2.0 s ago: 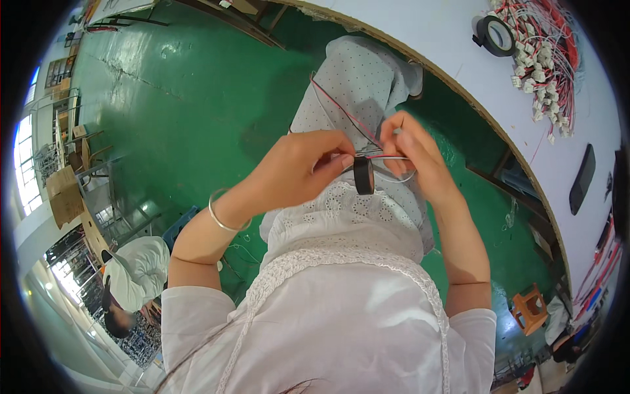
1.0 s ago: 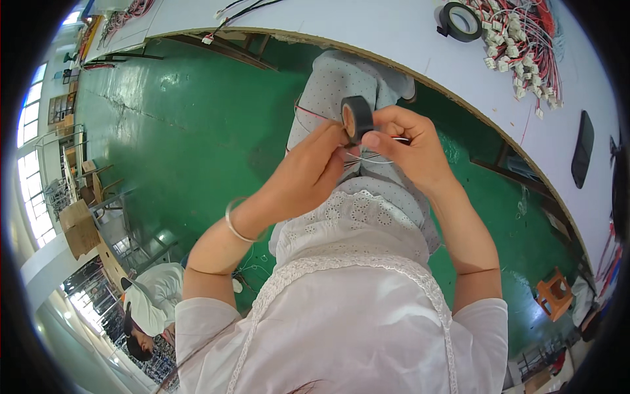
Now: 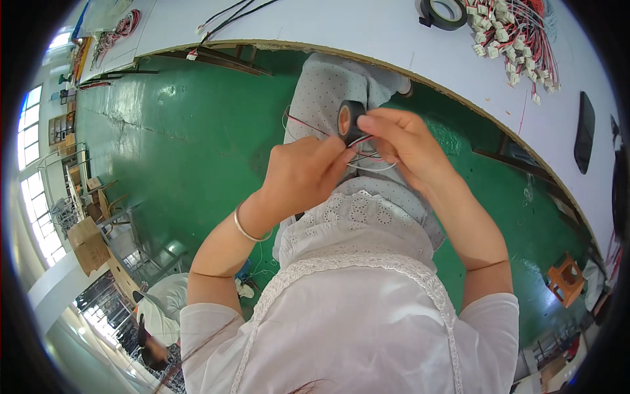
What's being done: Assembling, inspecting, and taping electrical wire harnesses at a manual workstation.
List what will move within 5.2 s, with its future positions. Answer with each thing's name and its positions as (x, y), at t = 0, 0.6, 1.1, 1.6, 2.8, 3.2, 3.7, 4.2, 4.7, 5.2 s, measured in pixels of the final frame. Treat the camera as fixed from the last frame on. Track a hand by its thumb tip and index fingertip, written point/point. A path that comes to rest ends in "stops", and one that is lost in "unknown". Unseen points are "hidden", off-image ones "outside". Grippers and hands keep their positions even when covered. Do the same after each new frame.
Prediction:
black tape roll with orange core: (351, 122) (365, 141) (385, 159) (375, 183) (384, 143) (386, 123) (380, 138) (402, 167) (385, 139) (402, 185)
red, black and white wire harness: (356, 143) (360, 151) (359, 165) (381, 153) (379, 147) (373, 149) (379, 152) (379, 167) (374, 157) (411, 174)
left hand: (351, 158)/(337, 160) (358, 164)/(346, 159) (358, 173)/(357, 179) (352, 169)/(364, 160) (373, 159)/(367, 153) (373, 152)/(370, 153) (376, 157)/(368, 150) (377, 172)/(382, 178) (378, 160)/(371, 153) (372, 170)/(373, 175)
right hand: (363, 124)/(364, 143) (378, 133)/(386, 149) (399, 172)/(389, 163) (402, 198)/(396, 176) (403, 136)/(401, 146) (400, 141)/(390, 136) (393, 143)/(393, 151) (421, 185)/(414, 172) (394, 151)/(393, 157) (420, 199)/(412, 188)

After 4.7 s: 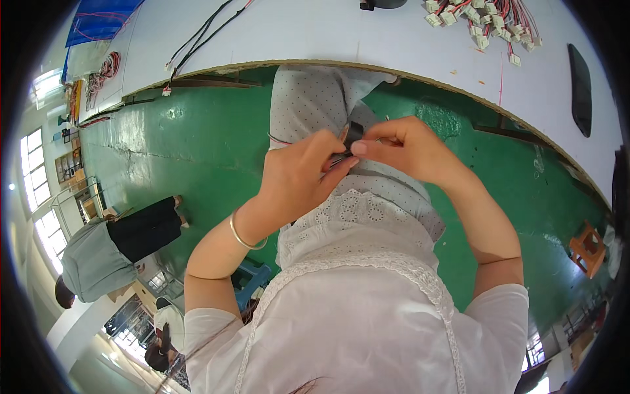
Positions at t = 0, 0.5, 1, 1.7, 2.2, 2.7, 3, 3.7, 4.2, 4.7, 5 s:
black tape roll with orange core: (353, 137) (372, 182) (361, 136) (370, 146) (380, 166) (365, 143) (367, 135) (357, 149) (371, 194) (335, 103) (346, 105)
red, black and white wire harness: (343, 158) (381, 169) (370, 159) (378, 149) (356, 156) (360, 158) (368, 162) (378, 138) (362, 166) (346, 54) (363, 50)
left hand: (347, 160)/(337, 154) (341, 171)/(344, 175) (356, 162)/(348, 158) (357, 160)/(353, 159) (351, 163)/(354, 186) (354, 162)/(351, 155) (356, 164)/(353, 174) (352, 153)/(340, 155) (344, 178)/(341, 172) outside outside
right hand: (364, 148)/(366, 153) (394, 193)/(385, 183) (368, 139)/(365, 142) (384, 147)/(389, 154) (402, 156)/(394, 163) (372, 151)/(374, 155) (383, 155)/(379, 150) (378, 145)/(367, 133) (374, 174)/(376, 168) (358, 89)/(356, 107) (373, 89)/(371, 114)

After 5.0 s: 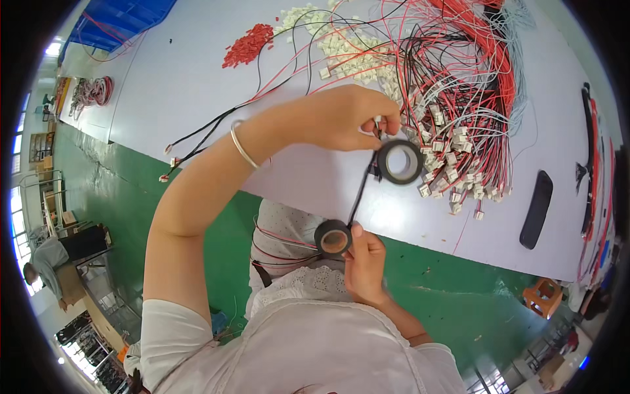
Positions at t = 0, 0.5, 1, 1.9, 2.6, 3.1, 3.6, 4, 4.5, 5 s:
black tape roll with orange core: (333, 238) (341, 238) (328, 276) (337, 281) (400, 261) (501, 211) stops
red, black and white wire harness: (358, 199) (363, 198) (318, 269) (319, 276) (313, 292) (191, 323) (208, 350) (234, 289) (350, 253) (331, 282)
left hand: (375, 146)/(388, 131) (373, 142)/(381, 133) (307, 282)/(308, 278) (314, 279)/(312, 279) (303, 296)/(298, 293) (161, 317)/(150, 323) (50, 290)/(52, 280) (131, 230)/(135, 225) (162, 242)/(158, 241) (285, 288)/(286, 285)
right hand: (357, 225)/(351, 247) (364, 224)/(353, 237) (330, 256)/(332, 251) (329, 280)/(331, 276) (393, 253)/(394, 250) (496, 205)/(508, 184) (300, 349)/(283, 322) (559, 314)/(550, 315) (469, 308)/(473, 307) (366, 279)/(366, 278)

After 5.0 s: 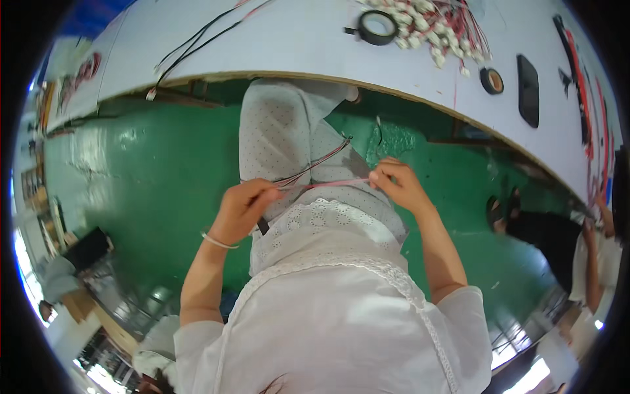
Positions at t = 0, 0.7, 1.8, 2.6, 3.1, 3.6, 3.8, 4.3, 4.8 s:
red, black and white wire harness: (330, 184) (306, 170) (371, 158) (384, 153) (388, 163) (363, 163) (346, 163) hidden hidden
left hand: (278, 195)/(280, 193) (260, 205)/(259, 203) (390, 135)/(390, 138) (413, 130)/(413, 145) (346, 165)/(340, 179) (289, 181)/(284, 181) (300, 179)/(300, 171) (325, 188)/(327, 169) (192, 123)/(179, 109)
right hand: (369, 179)/(369, 182) (336, 122)/(329, 128) (383, 151)/(373, 140) (393, 157)/(379, 153) (451, 148)/(451, 156) (405, 179)/(403, 177) (417, 195)/(412, 196) (585, 221)/(583, 212) (292, 144)/(282, 129)

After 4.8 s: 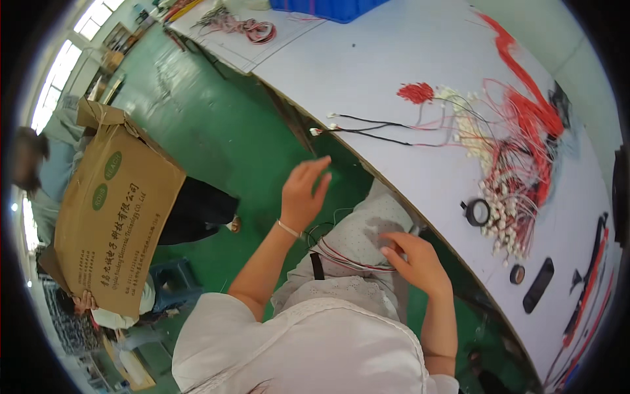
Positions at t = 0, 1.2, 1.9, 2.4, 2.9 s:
red, black and white wire harness: (411, 145) (433, 177) (565, 129) hidden (563, 118)
left hand: (328, 180)/(331, 164) (299, 199)/(292, 183) (450, 219)/(461, 199) (445, 159)/(455, 139) (571, 115)/(577, 111)
right hand: (388, 253)/(386, 238) (493, 153)/(488, 149) (579, 69)/(568, 66) unknown

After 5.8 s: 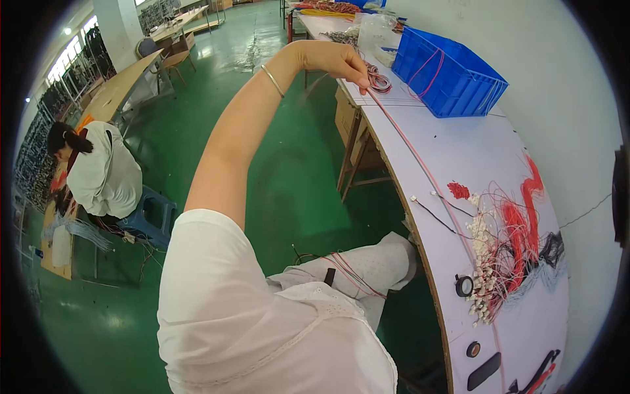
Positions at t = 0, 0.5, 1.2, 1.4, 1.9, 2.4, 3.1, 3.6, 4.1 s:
red, black and white wire harness: (413, 153) (433, 170) (437, 222) (450, 224) (451, 231) (450, 235) (444, 248) (443, 254) (449, 259)
small red plastic connector: hidden hidden hidden hidden hidden hidden hidden (453, 195) (460, 218)
left hand: (368, 87)/(362, 95) (428, 235)/(424, 229) (402, 281)/(403, 283) (420, 253)/(428, 255) (450, 230)/(455, 220) (447, 223)/(449, 222) (450, 194)/(452, 193) (456, 201)/(456, 200) (464, 228)/(466, 227)
right hand: outside (507, 323)/(510, 306) (448, 202)/(430, 208) (451, 216)/(434, 224) (452, 231)/(437, 230) (447, 235)/(437, 233) (447, 246)/(439, 249) (444, 251)/(438, 253) (451, 257)/(445, 257)

